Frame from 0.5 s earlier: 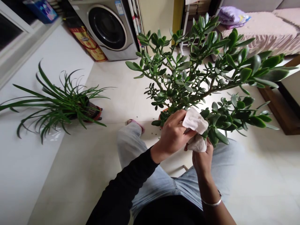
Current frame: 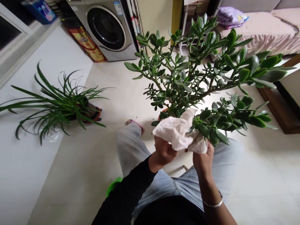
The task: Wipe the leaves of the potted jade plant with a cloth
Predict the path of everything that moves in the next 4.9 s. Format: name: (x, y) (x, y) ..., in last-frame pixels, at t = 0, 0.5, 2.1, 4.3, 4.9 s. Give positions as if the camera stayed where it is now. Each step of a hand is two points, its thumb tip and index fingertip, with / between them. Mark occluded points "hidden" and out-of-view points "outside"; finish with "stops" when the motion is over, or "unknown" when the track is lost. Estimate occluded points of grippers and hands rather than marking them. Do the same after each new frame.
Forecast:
white cloth: (181, 133) (200, 133) (200, 132) (190, 134) (191, 132)
left hand: (189, 143)/(185, 134) (200, 141)/(197, 135) (196, 133)/(196, 137) (197, 119)/(213, 115) (203, 116)/(205, 116)
right hand: (190, 141)/(191, 140) (194, 145)/(196, 142) (192, 146)/(194, 144) (192, 145)/(197, 136) (194, 143)/(199, 141)

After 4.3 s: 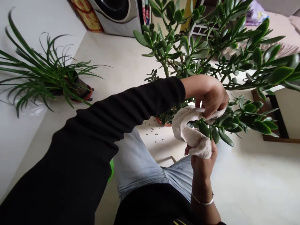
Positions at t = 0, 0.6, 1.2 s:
left hand: (203, 116)/(222, 115) (209, 114)/(212, 115) (212, 113)/(215, 111)
right hand: (191, 142)/(196, 133) (194, 140)/(199, 139) (194, 140)/(198, 139)

